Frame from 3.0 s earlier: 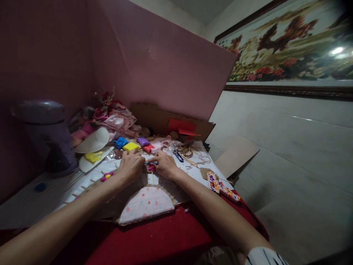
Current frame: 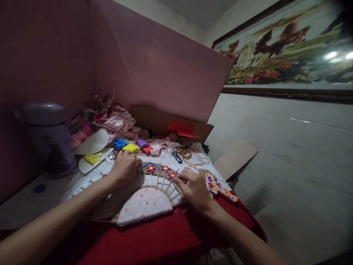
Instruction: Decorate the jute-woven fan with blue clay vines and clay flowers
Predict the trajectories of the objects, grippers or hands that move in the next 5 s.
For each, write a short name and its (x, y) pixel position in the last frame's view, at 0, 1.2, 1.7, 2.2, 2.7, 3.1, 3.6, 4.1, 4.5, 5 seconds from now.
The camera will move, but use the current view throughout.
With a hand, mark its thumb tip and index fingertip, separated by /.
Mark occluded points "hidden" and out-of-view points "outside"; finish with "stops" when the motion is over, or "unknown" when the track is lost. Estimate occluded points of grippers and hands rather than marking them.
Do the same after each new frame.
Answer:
floral-patterned hot glue gun: (219, 188) (219, 184) (191, 166) (154, 165) (150, 166) (147, 166) (143, 166) (141, 166) stops
left hand: (140, 164)/(141, 169) (132, 161)/(135, 159) (103, 148)/(108, 145) (99, 157)/(105, 155) stops
right hand: (173, 177)/(175, 184) (222, 189)/(223, 184) (185, 181)/(195, 187) (142, 163)/(149, 178) unknown

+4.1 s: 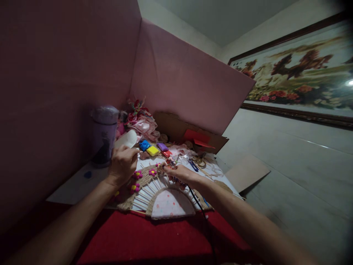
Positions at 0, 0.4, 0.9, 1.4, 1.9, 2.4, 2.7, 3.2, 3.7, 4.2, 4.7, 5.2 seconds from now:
floral-patterned hot glue gun: (171, 166) (171, 166) (172, 166) (170, 164) (180, 158) (232, 173) (231, 192) (238, 197) stops
left hand: (137, 154)/(140, 154) (137, 154)/(139, 154) (137, 154)/(140, 154) (137, 154)/(140, 154) (136, 154)/(139, 153) (136, 154)/(138, 151) (135, 154)/(137, 152) (147, 158)/(148, 158) (168, 166)/(166, 168) (166, 166)/(166, 167) (167, 169)/(166, 168) (162, 167)/(162, 168)
right hand: (162, 166)/(170, 178) (162, 166)/(171, 178) (162, 166)/(170, 178) (160, 165)/(168, 177) (177, 159)/(175, 170) (228, 178)/(228, 180) (236, 201)/(231, 189) (185, 172)/(181, 171) (174, 164)/(169, 163) (173, 169)/(168, 165) stops

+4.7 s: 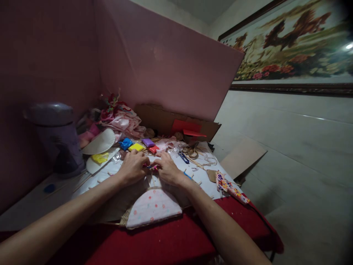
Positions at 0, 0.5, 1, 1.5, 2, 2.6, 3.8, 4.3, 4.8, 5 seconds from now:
left hand: (149, 168)/(149, 167) (143, 167)/(144, 168) (144, 169)/(145, 169) (143, 169)/(144, 170) (146, 168)/(147, 169) (146, 169)/(148, 170) (140, 168)/(141, 170) (135, 167)/(142, 168) (138, 168)/(141, 173) (137, 168)/(141, 173)
right hand: (155, 168)/(150, 167) (154, 169)/(148, 166) (154, 170)/(147, 168) (153, 171)/(146, 168) (151, 171)/(147, 170) (153, 171)/(147, 170) (153, 172)/(145, 171) (149, 173)/(143, 172) stops

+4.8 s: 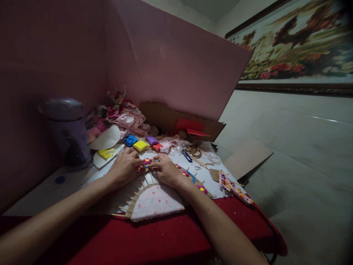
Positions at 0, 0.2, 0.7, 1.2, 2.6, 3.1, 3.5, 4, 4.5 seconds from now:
left hand: (142, 164)/(145, 169) (142, 164)/(145, 169) (144, 166)/(146, 169) (131, 162)/(138, 162) (118, 158)/(125, 158) stops
right hand: (152, 169)/(146, 168) (152, 169)/(146, 168) (154, 168)/(150, 168) (154, 167)/(147, 166) (168, 153)/(169, 157) (157, 164)/(153, 161) (154, 166)/(150, 162) (153, 167)/(146, 161) (166, 153)/(170, 156)

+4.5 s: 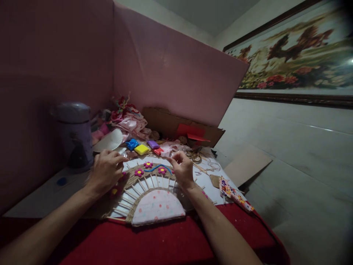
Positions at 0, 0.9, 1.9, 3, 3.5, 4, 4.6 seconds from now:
right hand: (168, 157)/(171, 160) (170, 158)/(168, 161) (169, 159)/(167, 161) (170, 160)/(170, 168) (170, 161)/(170, 168) (171, 161)/(171, 170) (170, 160)/(170, 166)

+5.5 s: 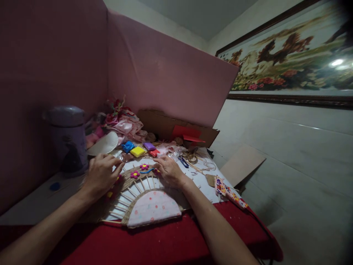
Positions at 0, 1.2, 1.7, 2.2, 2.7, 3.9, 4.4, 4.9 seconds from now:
right hand: (154, 164)/(152, 162) (154, 162)/(152, 161) (159, 158)/(157, 159) (159, 159)/(157, 158) (157, 159)/(154, 157) (145, 170)/(142, 164) (142, 173)/(140, 166) (155, 162)/(153, 158)

